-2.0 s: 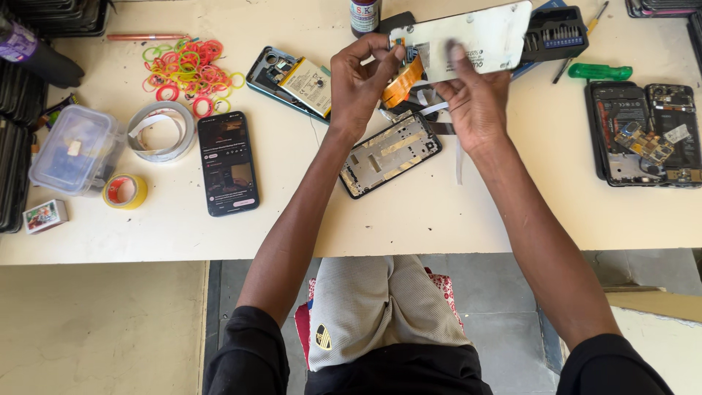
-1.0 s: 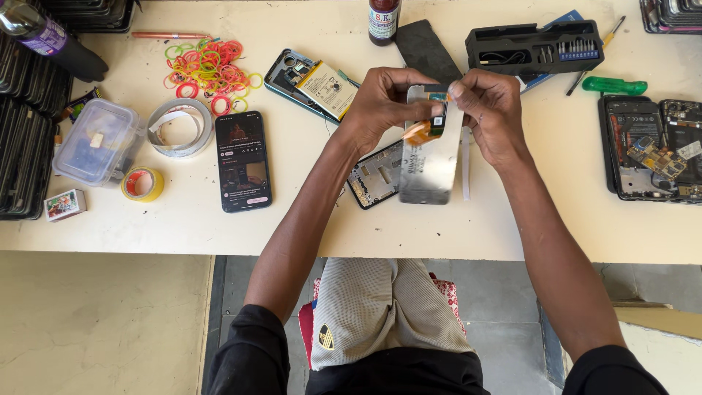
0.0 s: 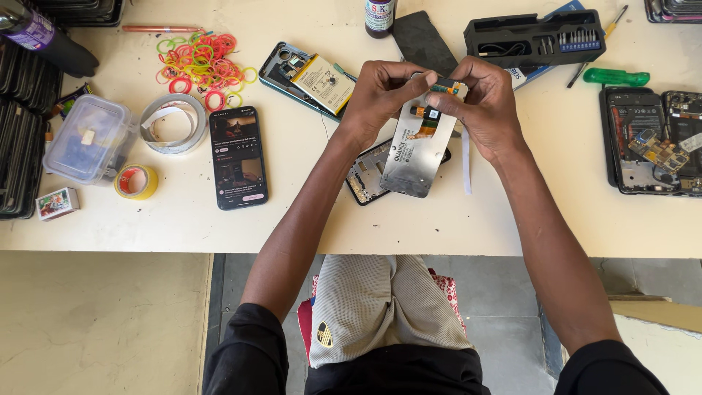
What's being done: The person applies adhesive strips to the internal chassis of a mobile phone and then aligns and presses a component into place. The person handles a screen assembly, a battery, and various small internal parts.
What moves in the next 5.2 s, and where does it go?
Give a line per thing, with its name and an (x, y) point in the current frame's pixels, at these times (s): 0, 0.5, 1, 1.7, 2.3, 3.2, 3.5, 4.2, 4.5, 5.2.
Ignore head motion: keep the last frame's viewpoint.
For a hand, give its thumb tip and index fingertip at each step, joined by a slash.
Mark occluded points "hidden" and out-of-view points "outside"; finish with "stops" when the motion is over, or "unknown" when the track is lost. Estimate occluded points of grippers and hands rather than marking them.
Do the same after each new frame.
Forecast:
phone screen assembly with orange flex cable: (423, 137) (422, 135) (422, 123) (430, 110) (431, 112) (425, 107) (413, 83) (379, 76) (374, 74) (371, 78)
white adhesive backing strip: (466, 160) (467, 160) (471, 175) (469, 169) (469, 171) (470, 169) (460, 169) (438, 171) (436, 172) (428, 160)
left hand: (433, 79)/(436, 85) (431, 77)/(434, 80) (422, 65)/(427, 70) (404, 51)/(428, 66) (426, 77)/(431, 66) (414, 73)/(412, 63) (387, 65)/(380, 28) (336, 84)/(284, 56) (330, 83)/(285, 62) (341, 84)/(302, 71)
right hand: (428, 101)/(449, 92) (426, 115)/(445, 89) (416, 113)/(431, 74) (416, 131)/(441, 55) (427, 106)/(437, 71) (419, 117)/(423, 71) (429, 107)/(434, 72) (391, 85)/(396, 59) (385, 82)/(389, 58) (380, 83)/(383, 62)

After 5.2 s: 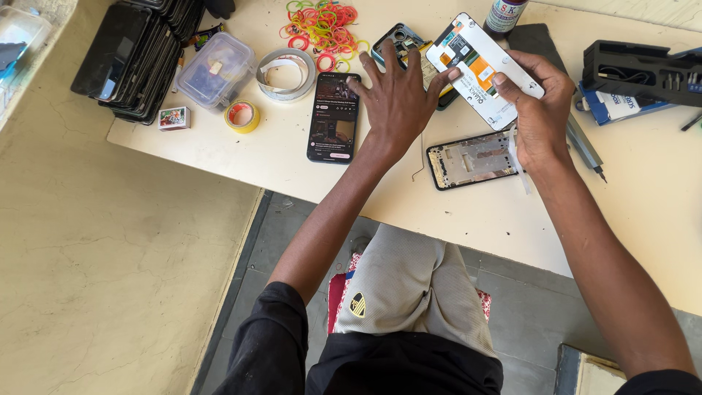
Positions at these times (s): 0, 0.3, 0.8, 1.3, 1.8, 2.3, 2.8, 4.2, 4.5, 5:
phone screen assembly with orange flex cable: (485, 71) (509, 75) (545, 90) (603, 69) (611, 71) (633, 66) (622, 67) (558, 79) (546, 86) (536, 90)
black and silver phone chassis frame: (476, 160) (476, 160) (476, 160) (476, 160) (487, 164) (525, 60) (523, 68) (558, 71) (553, 77) (547, 79)
white adhesive backing strip: (519, 162) (523, 156) (562, 160) (562, 154) (567, 153) (578, 153) hidden hidden (576, 192) hidden
left hand: (451, 73)/(414, 55) (467, 39)/(458, 12) (529, 92)/(533, 82) (520, 77)/(510, 85) (491, 173)/(482, 129) (523, 53)/(532, 38) (474, 29)/(528, 26) (547, 65)/(533, 12) (548, 67)/(536, 17) (544, 65)/(530, 19)
right hand: (494, 78)/(502, 58) (514, 83)/(520, 57) (611, 63)/(576, 64) (623, 70)/(605, 58) (665, 73)/(615, 54) (676, 71)/(631, 49) (613, 87)/(644, 39) (544, 115)/(577, 63) (537, 117)/(568, 65) (529, 121)/(558, 69)

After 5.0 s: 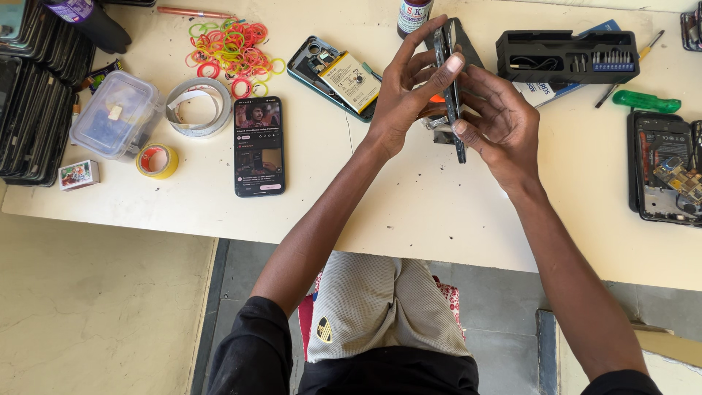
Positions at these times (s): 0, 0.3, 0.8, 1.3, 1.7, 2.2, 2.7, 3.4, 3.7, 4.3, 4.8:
phone screen assembly with orange flex cable: (455, 93) (452, 93) (449, 94) (444, 99) (458, 108) (404, 132) (408, 139) (467, 76) (470, 79) (476, 88) (458, 77)
black and silver phone chassis frame: (451, 94) (449, 94) (447, 94) (441, 100) (457, 110) (408, 132) (411, 137) (469, 70) (473, 74) (478, 84) (461, 71)
white adhesive backing strip: hidden hidden hidden hidden (513, 207) (426, 224) (411, 226) (417, 150) (416, 153) (418, 158) (414, 148)
left hand: (456, 70)/(439, 19) (454, 70)/(437, 19) (461, 77)/(444, 19) (451, 62)/(460, 25) (465, 73)/(486, 42) (402, 52)/(424, 67) (402, 48)/(414, 79) (466, 103)/(463, 58) (462, 108)/(465, 58) (461, 119)/(470, 65) (455, 101)/(458, 51)
right hand: (453, 126)/(473, 69) (445, 130)/(464, 76) (445, 134)/(458, 80) (450, 116)/(465, 86) (477, 108)/(488, 104) (491, 100)/(479, 107) (441, 156)/(436, 136) (479, 107)/(485, 86) (470, 120)/(482, 86) (463, 139)/(483, 79) (468, 116)/(494, 69)

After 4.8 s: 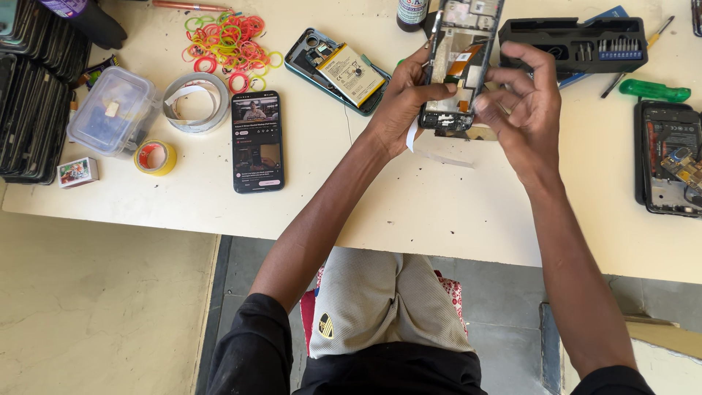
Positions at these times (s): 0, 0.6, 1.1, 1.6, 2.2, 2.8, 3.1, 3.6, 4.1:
phone screen assembly with orange flex cable: (457, 68) (454, 61) (454, 64) (414, 40) (393, 33) (475, 85) (474, 102) (473, 116) (470, 121)
black and silver phone chassis frame: (460, 61) (456, 55) (456, 57) (414, 38) (393, 30) (477, 79) (479, 95) (480, 105) (477, 109)
white adhesive backing strip: (412, 143) (413, 142) (409, 144) (422, 126) (456, 137) (491, 70) (514, 25) hidden hidden
left hand: (454, 92)/(457, 41) (451, 90)/(455, 39) (445, 85)/(425, 33) (424, 53)/(396, 18) (404, 48)/(383, 14) (466, 90)/(470, 65) (470, 89)/(476, 88) (474, 95)/(472, 104) (468, 97)/(470, 107)
right hand: (468, 109)/(494, 59) (457, 131)/(466, 112) (451, 127)/(477, 96) (420, 153)/(428, 144) (454, 118)/(455, 105) (480, 92)/(506, 43) (469, 101)/(499, 58) (484, 97)/(501, 70) (484, 103)/(497, 87)

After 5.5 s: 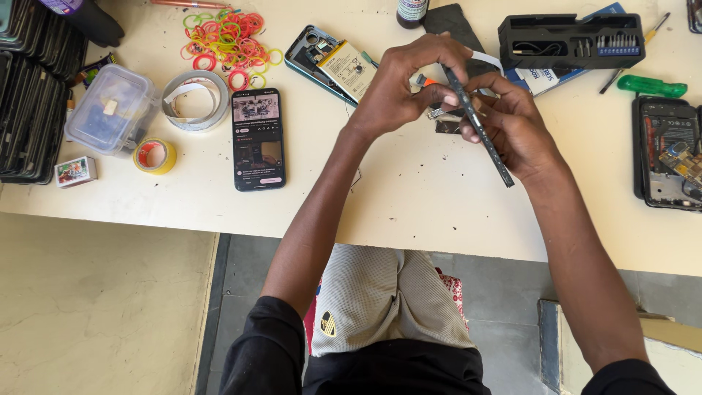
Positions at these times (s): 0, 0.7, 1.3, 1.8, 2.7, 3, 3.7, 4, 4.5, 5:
phone screen assembly with orange flex cable: (475, 124) (458, 130) (456, 129) (452, 130) (458, 134) (458, 133) (462, 135) stops
black and silver phone chassis frame: (478, 122) (460, 123) (458, 120) (454, 122) (460, 124) (460, 124) (463, 126) stops
left hand: (459, 100)/(458, 80) (428, 118)/(419, 101) (424, 115)/(428, 101) (422, 113)/(429, 103) (423, 117)/(425, 111) (422, 117)/(431, 110) (418, 118)/(439, 113) (419, 120)/(437, 114) (426, 122)/(428, 113) (428, 122)/(422, 111)
right hand: (469, 107)/(466, 91) (455, 102)/(448, 100) (447, 118)/(449, 101) (444, 127)/(444, 112) (451, 116)/(449, 103) (451, 120)/(448, 103) (461, 118)/(455, 107) (454, 121)/(452, 112) (448, 123)/(445, 112) (454, 121)/(447, 109)

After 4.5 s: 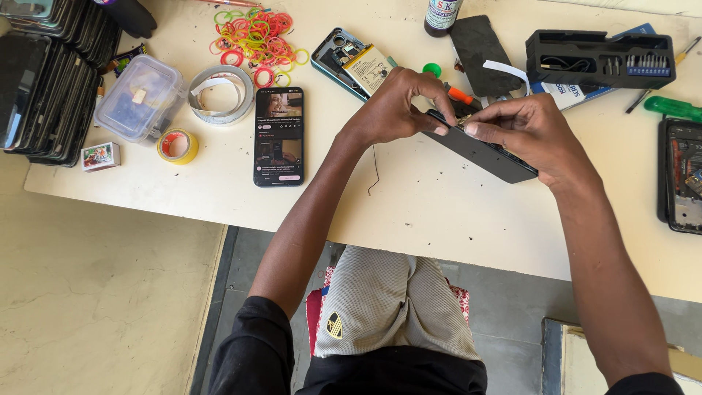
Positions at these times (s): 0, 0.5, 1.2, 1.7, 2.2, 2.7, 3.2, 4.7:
phone screen assembly with orange flex cable: (482, 150) (483, 152) (479, 154) (479, 151) (477, 152) (477, 152) (477, 153) (460, 110)
black and silver phone chassis frame: (484, 142) (485, 143) (481, 145) (481, 142) (480, 143) (479, 142) (479, 143) (462, 103)
left hand: (448, 133)/(451, 124) (450, 133)/(445, 122) (447, 133)/(446, 87) (444, 131)/(444, 93) (443, 137)/(439, 110) (443, 137)/(439, 111) (442, 136)/(440, 111) (462, 109)/(445, 42)
right hand: (470, 135)/(468, 125) (476, 134)/(469, 122) (456, 126)/(458, 123) (460, 129)/(457, 121) (463, 134)/(457, 121) (470, 139)/(460, 119) (473, 141)/(461, 120) (488, 97)/(500, 48)

